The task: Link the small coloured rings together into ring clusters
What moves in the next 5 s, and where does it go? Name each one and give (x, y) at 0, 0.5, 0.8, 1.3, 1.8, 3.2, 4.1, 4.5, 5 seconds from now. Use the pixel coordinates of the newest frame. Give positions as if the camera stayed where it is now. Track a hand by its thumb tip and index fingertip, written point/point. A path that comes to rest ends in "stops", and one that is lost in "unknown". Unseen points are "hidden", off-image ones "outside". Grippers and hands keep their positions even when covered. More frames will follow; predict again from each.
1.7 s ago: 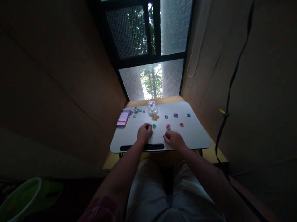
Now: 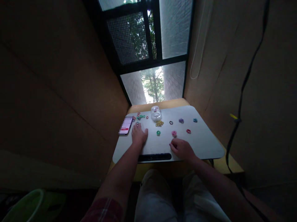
small teal-blue ring: (138, 123) (140, 124) (140, 126) (170, 140) (172, 142) stops
left hand: (147, 129)/(141, 123) (145, 126)/(141, 123) (140, 127)/(140, 126) (168, 142)/(166, 139) (170, 142)/(169, 142) (168, 141)/(168, 143) (171, 144)/(170, 141) (170, 144)/(169, 144) (170, 144)/(169, 144)
right hand: (172, 144)/(174, 148) (171, 143)/(174, 147) (171, 143)/(174, 147) (172, 142)/(169, 141) (172, 142)/(171, 143) stops

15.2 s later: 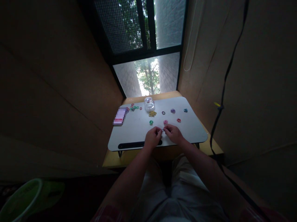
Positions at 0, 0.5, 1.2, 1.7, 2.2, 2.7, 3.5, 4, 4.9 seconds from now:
small teal-blue ring: (163, 129) (163, 130) (163, 130) (164, 129) (164, 130) (164, 130) (187, 114) (188, 108) (186, 109)
right hand: (165, 130)/(164, 132) (165, 130)/(165, 133) (164, 130)/(164, 132) (164, 129)/(166, 132) (164, 129)/(166, 132) (165, 129)/(167, 132) (188, 114)/(188, 115) (190, 108)/(189, 107) (187, 109)/(186, 107)

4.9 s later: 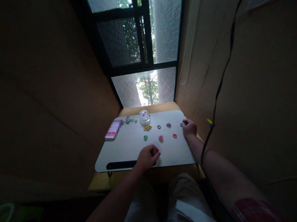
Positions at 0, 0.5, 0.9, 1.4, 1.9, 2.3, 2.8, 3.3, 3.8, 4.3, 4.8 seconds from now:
small blue ring: hidden hidden hidden hidden hidden hidden hidden hidden hidden (126, 126) (134, 139)
left hand: (158, 154)/(157, 153) (159, 154)/(157, 153) (159, 154)/(158, 153) (159, 153)/(158, 153) (158, 154)/(157, 153) (155, 149)/(153, 151) (136, 157)/(135, 154) (136, 138)/(133, 134) (136, 127)/(130, 121) (129, 127)/(128, 124) (135, 139)/(134, 136)
right hand: (183, 123)/(182, 121) (184, 124)/(181, 123) (182, 126)/(180, 123) (181, 125)/(179, 123) (187, 132)/(186, 129) (171, 153)/(171, 154) (155, 152)/(154, 153) stops

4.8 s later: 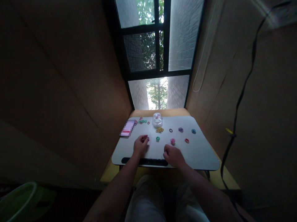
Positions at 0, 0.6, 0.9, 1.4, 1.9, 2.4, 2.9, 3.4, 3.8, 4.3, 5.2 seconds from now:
small blue ring: (147, 138) (164, 147) stops
left hand: (148, 138)/(147, 136) (163, 148)/(164, 147) (165, 150)/(165, 148) (164, 150)/(165, 147) (164, 149)/(165, 148) (163, 148)/(164, 149) (165, 149)/(164, 149) (164, 151)/(165, 145) (163, 148)/(164, 147) stops
right hand: (166, 152)/(166, 153) (166, 149)/(165, 149) (166, 148)/(166, 150) (166, 148)/(166, 152) (166, 150)/(166, 152) (166, 149)/(166, 151) (166, 148)/(166, 151) (166, 148)/(166, 152) (166, 149)/(166, 150) (167, 148)/(165, 146) (167, 149)/(166, 150)

